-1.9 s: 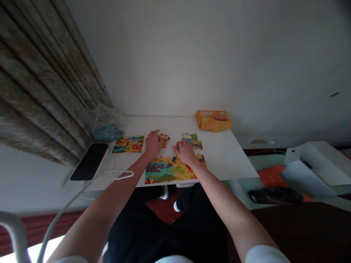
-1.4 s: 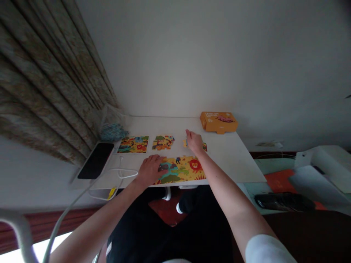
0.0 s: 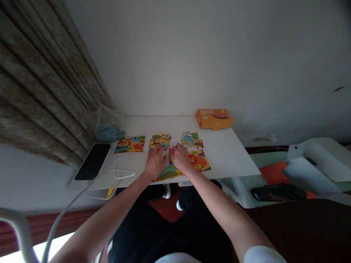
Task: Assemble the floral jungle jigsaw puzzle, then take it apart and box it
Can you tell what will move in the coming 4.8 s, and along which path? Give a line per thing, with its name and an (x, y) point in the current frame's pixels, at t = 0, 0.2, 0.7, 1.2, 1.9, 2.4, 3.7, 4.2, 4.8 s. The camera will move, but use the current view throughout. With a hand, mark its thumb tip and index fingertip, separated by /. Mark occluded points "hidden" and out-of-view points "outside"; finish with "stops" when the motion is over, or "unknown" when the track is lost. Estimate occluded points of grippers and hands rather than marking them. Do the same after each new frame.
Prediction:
left hand: (165, 155)/(167, 150) (173, 165)/(172, 154) (167, 148)/(167, 142) (183, 160)/(181, 152) (192, 169)/(189, 153) (186, 168)/(184, 158) (168, 162)/(163, 161) (172, 160)/(168, 161) (171, 156)/(167, 163)
right hand: (170, 148)/(172, 152) (173, 145)/(173, 150) (180, 132)/(177, 141) (190, 142)/(190, 146) (188, 148)/(192, 151) (188, 131)/(189, 136) (172, 162)/(173, 161) (175, 156)/(176, 158) (173, 153)/(176, 160)

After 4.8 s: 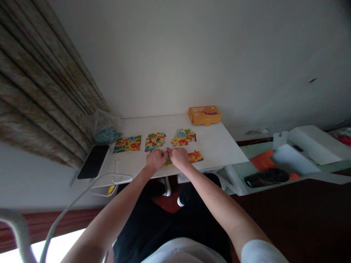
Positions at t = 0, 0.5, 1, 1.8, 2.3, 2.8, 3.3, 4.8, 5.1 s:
assembled jungle jigsaw section: (178, 159) (180, 158) (191, 158) (191, 158) (191, 158) (192, 157) (192, 158) hidden hidden
left hand: (166, 152)/(163, 158) (168, 150)/(163, 159) (170, 144)/(163, 150) (170, 149)/(164, 154) (161, 138)/(157, 142) (158, 135)/(155, 138) (178, 149)/(179, 143) (152, 141)/(152, 139) (155, 143)/(155, 139)
right hand: (167, 149)/(171, 155) (168, 146)/(173, 150) (172, 138)/(174, 147) (167, 144)/(172, 145) (180, 133)/(180, 133) (193, 159)/(192, 151) (197, 164)/(196, 153) (187, 138)/(188, 135) (164, 139)/(165, 134)

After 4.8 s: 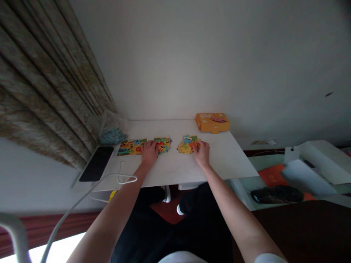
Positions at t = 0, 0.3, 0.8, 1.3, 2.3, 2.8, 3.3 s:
pile of jigsaw pieces: (161, 145) (161, 145) (159, 147) (164, 151) (171, 155) (173, 152) (173, 152)
left hand: (158, 145)/(158, 143) (161, 148)/(160, 144) (161, 149)/(159, 142) (164, 153)/(161, 142) (170, 153)/(169, 141) (135, 125)/(125, 115) unknown
right hand: (194, 146)/(195, 142) (171, 145)/(172, 139) (159, 136)/(163, 137) (159, 146)/(166, 151) (169, 157)/(170, 151) (171, 153)/(174, 149) (171, 152)/(174, 148)

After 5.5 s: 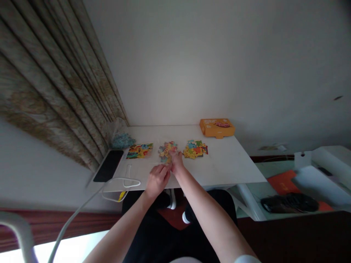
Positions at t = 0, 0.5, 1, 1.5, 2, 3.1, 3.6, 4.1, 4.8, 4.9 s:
clear plastic bag: (167, 153) (153, 156) (159, 150) stops
pile of jigsaw pieces: (196, 149) (196, 149) (196, 149) (194, 149) (195, 149) (196, 151) (195, 151) (195, 151) (195, 158) (195, 159)
left hand: (167, 170)/(170, 171) (168, 155)/(169, 158) (162, 149)/(163, 152) (169, 165)/(170, 157) (193, 157)/(191, 147) (192, 153)/(191, 144) unknown

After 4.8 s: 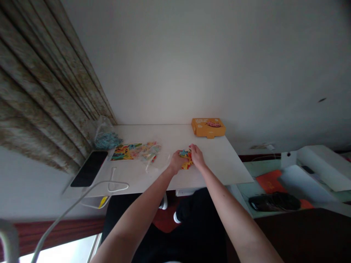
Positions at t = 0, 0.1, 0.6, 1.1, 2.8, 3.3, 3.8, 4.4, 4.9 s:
pile of jigsaw pieces: (185, 159) (185, 160) (178, 170) (172, 177) hidden hidden hidden hidden hidden
left hand: (189, 161)/(186, 153) (188, 161)/(184, 155) (179, 169)/(175, 164) (173, 178)/(170, 166) (147, 163)/(150, 161) (150, 166)/(152, 164) (123, 158)/(116, 149) (135, 158)/(134, 151) (136, 154)/(132, 148)
right hand: (192, 143)/(188, 148) (190, 146)/(190, 147) (181, 170)/(184, 160) (172, 178)/(171, 170) unknown

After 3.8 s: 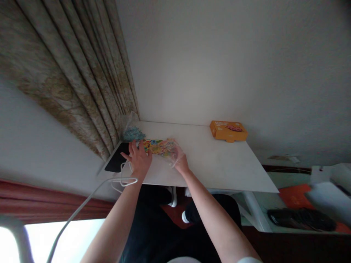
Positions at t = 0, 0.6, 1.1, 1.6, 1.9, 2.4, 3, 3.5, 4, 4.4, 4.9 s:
clear plastic bag: (169, 150) (167, 149) (168, 149) (171, 150) (173, 150) (172, 140) (148, 121) stops
left hand: (148, 151)/(143, 141) (159, 152)/(158, 145) (159, 149)/(155, 142) (167, 157)/(174, 147) (175, 155)/(185, 149) (170, 129)/(171, 129) (140, 110)/(140, 110) (180, 145)/(181, 138) (190, 155)/(190, 150) stops
right hand: (170, 154)/(171, 147) (179, 161)/(178, 163) (193, 152)/(191, 151) (188, 154)/(185, 156) (183, 156)/(181, 159) (195, 154)/(194, 152) (189, 155)/(192, 152) (191, 155)/(193, 151) (209, 141)/(217, 137) (214, 136)/(221, 127) (219, 136)/(216, 135)

